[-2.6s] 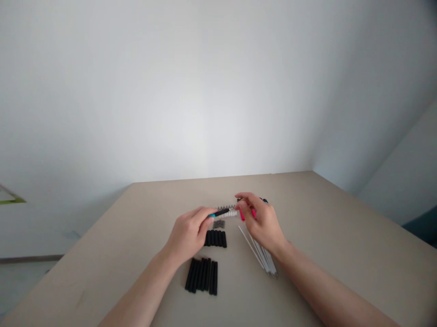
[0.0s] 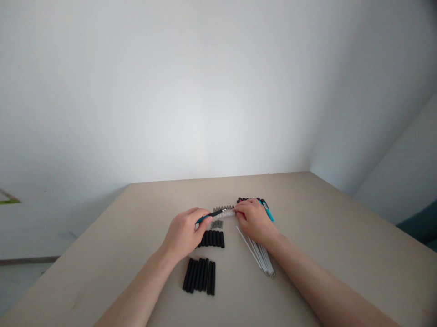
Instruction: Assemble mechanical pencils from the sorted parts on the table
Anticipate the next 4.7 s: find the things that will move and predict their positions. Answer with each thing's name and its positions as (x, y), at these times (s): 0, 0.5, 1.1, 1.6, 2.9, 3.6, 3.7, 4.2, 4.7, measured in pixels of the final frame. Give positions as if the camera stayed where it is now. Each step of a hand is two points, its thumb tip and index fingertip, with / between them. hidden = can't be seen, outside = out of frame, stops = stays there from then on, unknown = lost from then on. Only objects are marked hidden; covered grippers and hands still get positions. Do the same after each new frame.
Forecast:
silver cone pen tip: hidden (231, 208) (226, 210) (226, 211) (227, 215) stops
left hand: (209, 217)/(212, 219) (209, 218)/(212, 220) (210, 219)/(212, 222) (212, 218)/(213, 220) (212, 222)/(216, 222) (213, 222)/(216, 221) (213, 222)/(216, 221) (212, 220)/(214, 230) (215, 223)/(210, 226)
right hand: (239, 212)/(232, 214) (237, 209)/(230, 209) (229, 211)/(225, 209) (226, 212)/(224, 207) (229, 218)/(224, 216) (228, 218)/(228, 223) (228, 217)/(228, 224) (227, 213)/(220, 211) (228, 214)/(223, 217)

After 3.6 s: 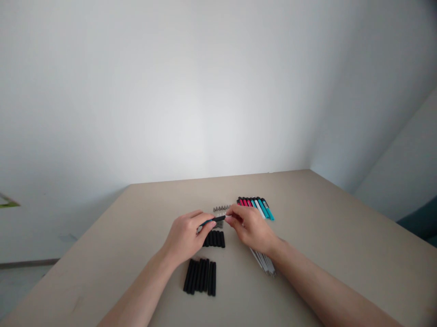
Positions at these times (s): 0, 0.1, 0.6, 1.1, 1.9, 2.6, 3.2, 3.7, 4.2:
teal pen with black grip: (209, 222) (209, 222) (212, 222) (211, 223) (217, 210) (218, 208) (216, 210) (216, 210) (213, 207)
left hand: (213, 222)/(216, 222) (213, 222)/(216, 222) (212, 221)/(214, 230) (215, 224)/(210, 227) (198, 203)/(194, 223) (199, 203)/(199, 212) (200, 203)/(200, 208) (199, 205)/(198, 206) (196, 200)/(196, 203)
right hand: (228, 218)/(228, 223) (228, 218)/(229, 224) (227, 213)/(220, 212) (228, 215)/(223, 218) (240, 204)/(246, 221) (240, 204)/(248, 223) (238, 206)/(247, 223) (238, 207)/(247, 223) (235, 208)/(242, 224)

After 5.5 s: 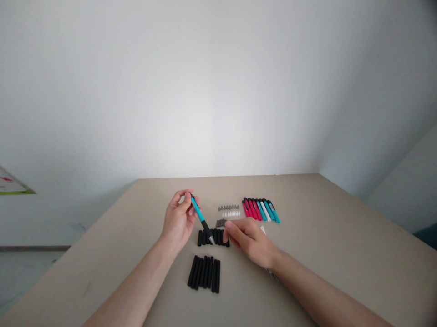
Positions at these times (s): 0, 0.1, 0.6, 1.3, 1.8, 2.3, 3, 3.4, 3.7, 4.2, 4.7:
teal pen with black grip: (201, 218) (202, 218) (213, 226) (215, 230) (215, 228) (200, 202) (164, 204) (159, 207) stops
silver cone pen tip: (212, 241) (212, 240) (225, 257) (220, 263) (219, 260) (200, 225) hidden hidden hidden hidden hidden
left hand: (194, 193)/(191, 193) (195, 194)/(192, 194) (206, 198)/(205, 194) (216, 207)/(208, 197) (215, 206)/(208, 194) (204, 200)/(204, 195) (164, 204)/(161, 207) (157, 211)/(158, 205) (153, 209)/(154, 205) (152, 211)/(152, 205) (157, 203)/(155, 195)
right hand: (225, 222)/(225, 245) (225, 222)/(225, 245) (217, 241)/(218, 259) (213, 248)/(223, 256) (214, 245)/(224, 254) (219, 227)/(228, 241) (221, 228)/(230, 242) (221, 230)/(229, 242) (222, 231)/(227, 242) (224, 228)/(228, 240) (282, 207)/(277, 199)

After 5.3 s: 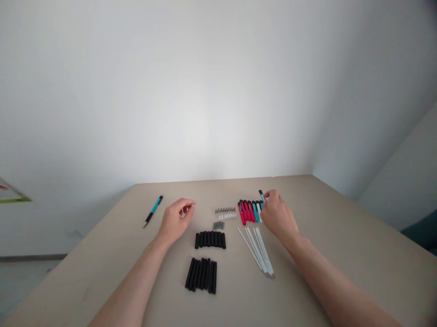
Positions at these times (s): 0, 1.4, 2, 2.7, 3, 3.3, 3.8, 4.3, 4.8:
teal pen barrel with black clip: (264, 199) (218, 216) (217, 217) (216, 215) (216, 215) (215, 215) (215, 215) (215, 217) (215, 213)
left hand: (193, 207)/(196, 206) (209, 218)/(210, 218) (210, 220)/(208, 220) (207, 216)/(206, 220) (208, 216)/(206, 220) (206, 216)/(206, 220) (206, 216)/(206, 219) stops
right hand: (269, 205)/(266, 198) (232, 215)/(229, 223) (231, 217)/(228, 220) (242, 211)/(238, 210) (241, 214)/(236, 212) (243, 216)/(239, 216) (242, 217)/(239, 217) (240, 215)/(236, 217) (235, 213)/(235, 215)

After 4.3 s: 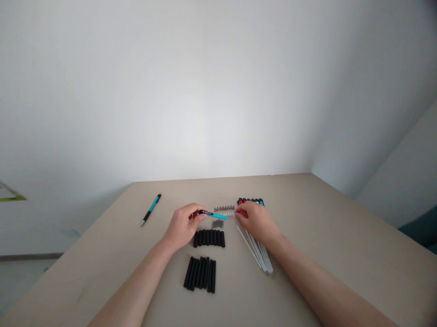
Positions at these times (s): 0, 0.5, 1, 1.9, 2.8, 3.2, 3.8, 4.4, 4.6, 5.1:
thin white pen refill: (249, 247) (249, 247) (249, 247) (249, 247) (247, 247) (247, 248) (243, 250) (244, 252) (236, 252) (231, 219)
left hand: (205, 214)/(206, 215) (206, 212)/(206, 214) (205, 211)/(206, 213) (211, 222)/(213, 223) (208, 217)/(213, 217) (208, 217)/(214, 218) (208, 215)/(215, 218) (208, 215)/(212, 220) stops
right hand: (239, 213)/(236, 215) (234, 211)/(234, 213) (230, 212)/(229, 211) (232, 211)/(229, 208) (243, 229)/(242, 232) (241, 229)/(242, 233) (240, 231)/(235, 233) (250, 248)/(234, 248) (244, 250)/(236, 250) (236, 222)/(227, 223)

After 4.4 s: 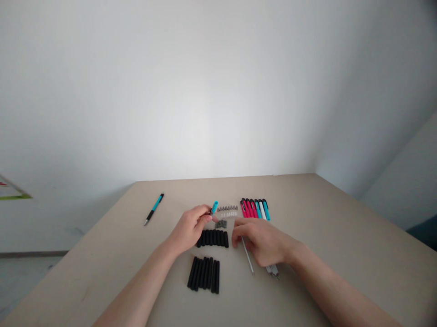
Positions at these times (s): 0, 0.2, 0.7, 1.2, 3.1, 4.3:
teal pen barrel with black clip: (213, 211) (213, 211) (216, 213) (219, 216) (235, 219) (227, 220)
thin white pen refill: (247, 253) (239, 253) (235, 220) (250, 205) (236, 197) (221, 207)
right hand: (254, 249)/(238, 249) (248, 251)/(239, 251) (239, 223)/(230, 224) (249, 205)/(246, 206) (231, 214)/(240, 226) (226, 223)/(228, 230)

